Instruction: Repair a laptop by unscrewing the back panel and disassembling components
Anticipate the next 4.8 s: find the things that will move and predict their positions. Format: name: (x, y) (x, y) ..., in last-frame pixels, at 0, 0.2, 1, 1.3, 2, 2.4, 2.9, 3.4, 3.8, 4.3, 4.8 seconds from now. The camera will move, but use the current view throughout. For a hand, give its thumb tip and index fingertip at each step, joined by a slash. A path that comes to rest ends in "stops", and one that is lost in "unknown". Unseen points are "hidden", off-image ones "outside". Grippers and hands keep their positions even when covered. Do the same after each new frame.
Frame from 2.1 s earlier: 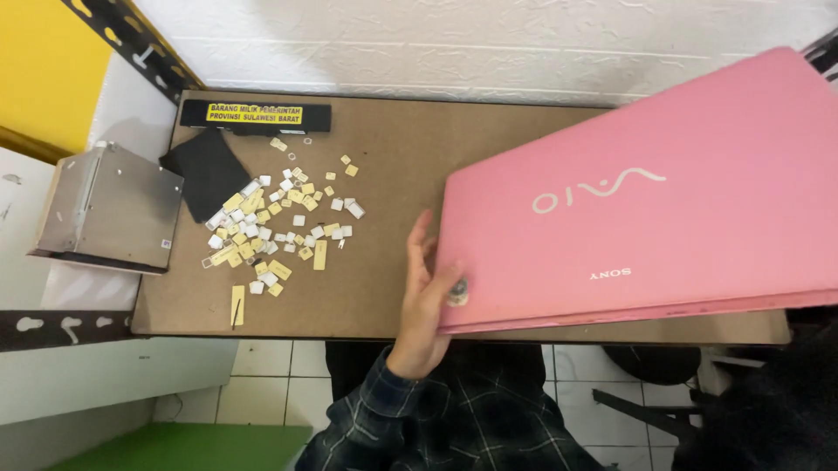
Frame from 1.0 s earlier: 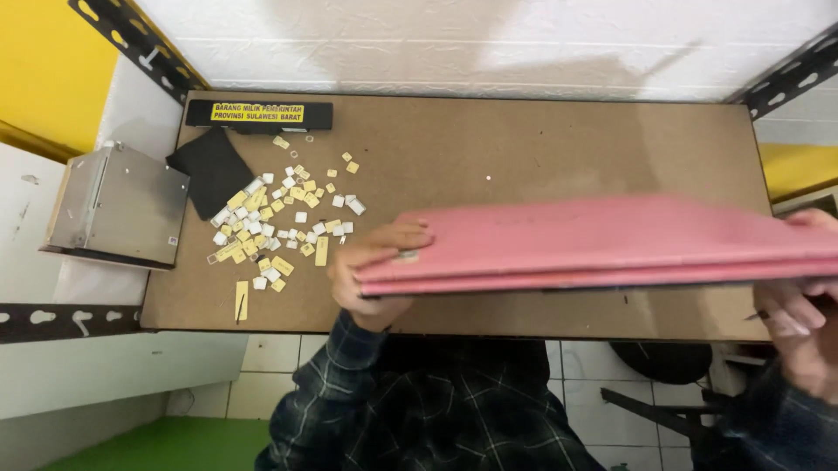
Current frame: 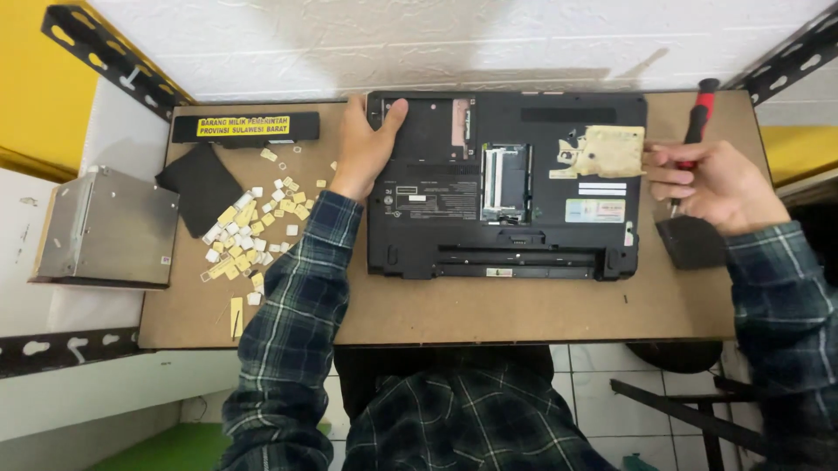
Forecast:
pink Sony VAIO laptop with black underside: (505, 184) (502, 191) (506, 203) (506, 203) (496, 192) (496, 192) (496, 192) (507, 200) stops
red and black screwdriver: (693, 139) (679, 147) (697, 187) (676, 194) (519, 267) (491, 288) (602, 259) (650, 240) stops
left hand: (401, 102)/(385, 110) (401, 111)/(389, 115) (409, 118)/(383, 144) (406, 119)/(388, 145) (470, 300)/(471, 286) (450, 313)/(452, 309) (393, 266)/(393, 270) (341, 250)/(350, 252) (366, 266)/(367, 260) stops
right hand: (657, 159)/(663, 149) (645, 166)/(644, 155) (655, 206)/(653, 202) (640, 214)/(634, 214) (495, 299)/(488, 267) (464, 321)/(458, 290) (563, 265)/(577, 253) (629, 244)/(641, 269) (628, 243)/(636, 258) (627, 244)/(633, 261) (627, 245)/(641, 270)

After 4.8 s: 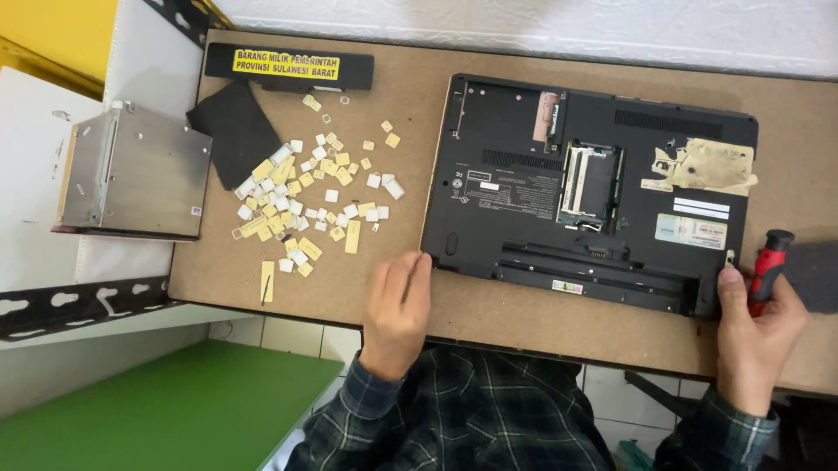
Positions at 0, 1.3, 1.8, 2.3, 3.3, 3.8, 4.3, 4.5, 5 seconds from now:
red and black screwdriver: (766, 272) (354, 264) (364, 269) (412, 279) (413, 257) (425, 262) (393, 273) (396, 268) (414, 259)
left hand: (421, 261)/(426, 258) (368, 266)/(353, 249) (379, 268)/(361, 255) (413, 272)/(420, 259) (426, 255)/(415, 243) (441, 282)/(431, 254) (445, 260)/(390, 245) (430, 257)/(394, 245) (430, 257)/(417, 244)
right hand: (732, 270)/(744, 303) (519, 231)/(505, 201) (526, 228)/(510, 205) (462, 254)/(448, 222) (441, 246)/(430, 257) (417, 263)/(425, 271) (396, 260)/(391, 266) (396, 258)/(404, 264) (406, 270)/(424, 270)

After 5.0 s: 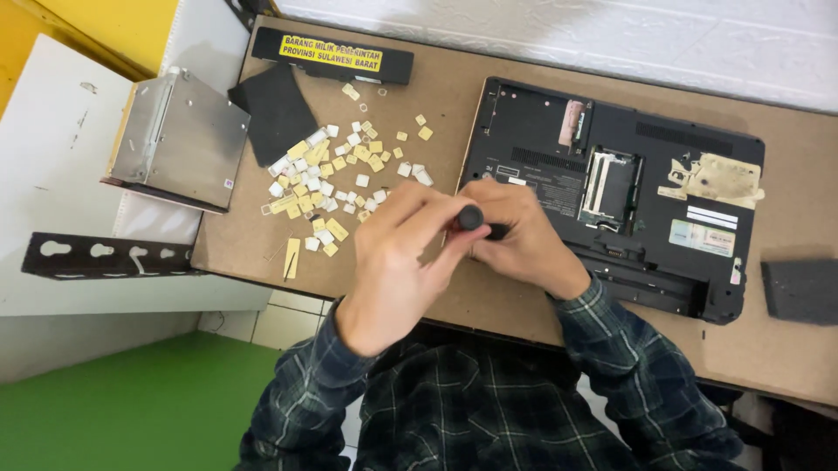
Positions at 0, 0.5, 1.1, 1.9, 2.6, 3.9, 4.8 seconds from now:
red and black screwdriver: (463, 224) (464, 229) (460, 236) (459, 262) (469, 237) (453, 235) (460, 228)
left hand: (478, 223)/(470, 208) (476, 235)/(475, 205) (471, 229)/(470, 215) (486, 261)/(485, 215) (474, 238)/(478, 225) (472, 241)/(463, 209) (470, 233)/(466, 205)
right hand: (450, 237)/(462, 243) (452, 246)/(459, 246) (465, 239)/(453, 243) (453, 261)/(452, 251) (461, 261)/(460, 244) (445, 255)/(448, 244) (448, 247)/(444, 234)

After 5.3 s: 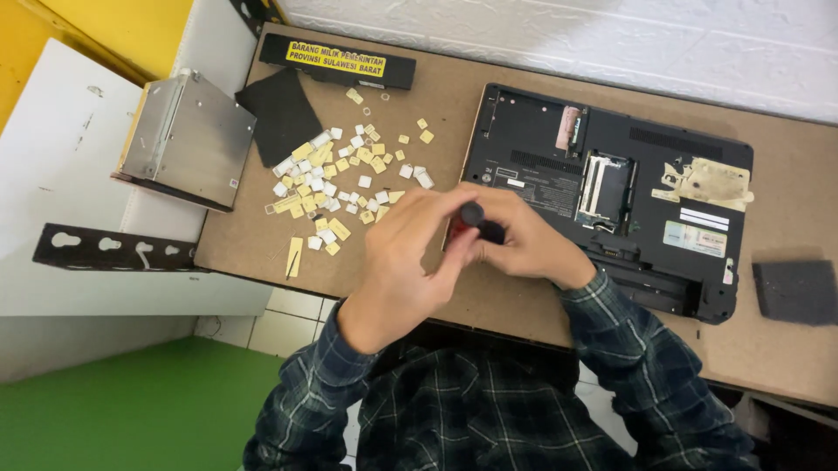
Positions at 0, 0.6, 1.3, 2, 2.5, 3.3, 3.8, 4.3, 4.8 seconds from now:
red and black screwdriver: (465, 222) (436, 216) (416, 221) (426, 271) (423, 276) (411, 259) (408, 260) (407, 257) (403, 221)
left hand: (470, 229)/(476, 197) (456, 224)/(446, 192) (434, 225)/(415, 197) (469, 268)/(477, 254) (467, 259)/(472, 259) (446, 256)/(456, 243) (448, 250)/(456, 240) (446, 250)/(453, 240) (402, 205)/(419, 205)
right hand: (456, 243)/(454, 240) (491, 234)/(487, 180) (453, 241)/(447, 231) (476, 268)/(467, 203) (467, 264)/(461, 198) (525, 247)/(526, 208) (529, 246)/(531, 209) (529, 246)/(532, 211) (484, 250)/(479, 241)

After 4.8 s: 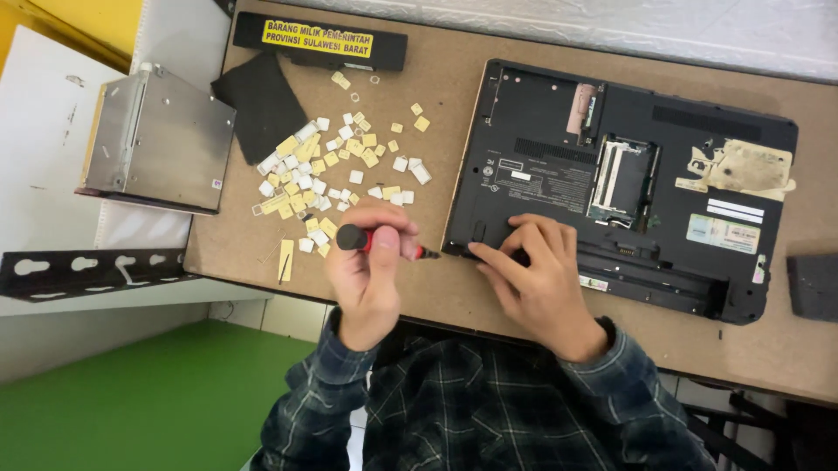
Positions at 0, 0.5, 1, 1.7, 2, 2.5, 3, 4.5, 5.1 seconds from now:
red and black screwdriver: (386, 243) (393, 245) (401, 246) (436, 245) (435, 240) (449, 223) (444, 223) (458, 243) (453, 250)
left hand: (384, 227)/(405, 224) (393, 230)/(410, 231) (410, 231)/(426, 235) (452, 225)/(455, 236) (458, 228)/(458, 234) (489, 235)/(466, 200) (483, 252)/(453, 206) (496, 247)/(471, 226) (478, 249)/(467, 221)
right hand: (483, 259)/(478, 249) (482, 261)/(475, 250) (484, 261)/(477, 251) (483, 263)/(477, 253) (480, 251)/(467, 238) (432, 249)/(442, 248) (444, 260)/(437, 246) (450, 257)/(461, 260) (445, 259)/(445, 255)

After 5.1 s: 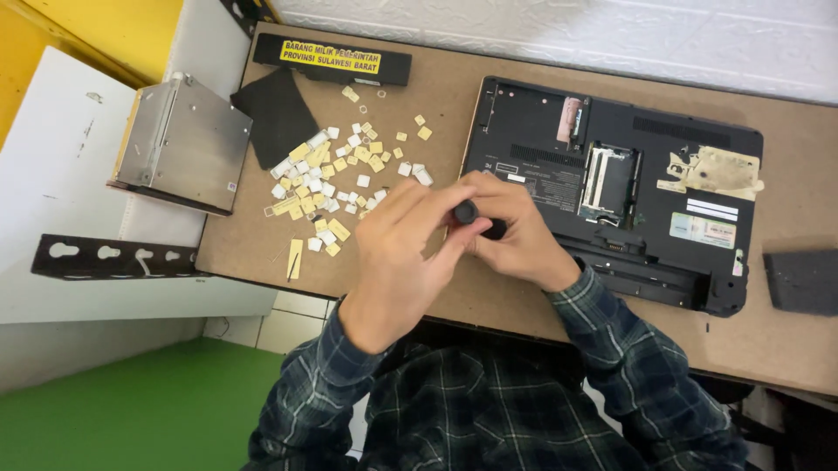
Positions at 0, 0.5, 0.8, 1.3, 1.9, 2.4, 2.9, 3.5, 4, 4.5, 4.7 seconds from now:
red and black screwdriver: (460, 220) (469, 219) (470, 216) (463, 215) (467, 224) (470, 231) (479, 241) (466, 247) (473, 226) (470, 228) (471, 233)
left hand: (482, 220)/(472, 192) (483, 219)/(487, 188) (499, 224)/(487, 182) (503, 233)/(484, 176) (488, 222)/(484, 205) (469, 227)/(494, 194) (488, 243)/(501, 210) (502, 250)/(495, 206) (510, 242)/(485, 190) (509, 243)/(491, 196) (490, 228)/(489, 199)
right hand: (452, 231)/(450, 233) (462, 233)/(452, 227) (450, 229)/(460, 240) (451, 232)/(459, 237) (454, 228)/(459, 239) (460, 237)/(457, 248) (476, 249)/(464, 244) (456, 248)/(459, 253) (454, 244)/(452, 231) (456, 238)/(458, 241) (463, 234)/(459, 237)

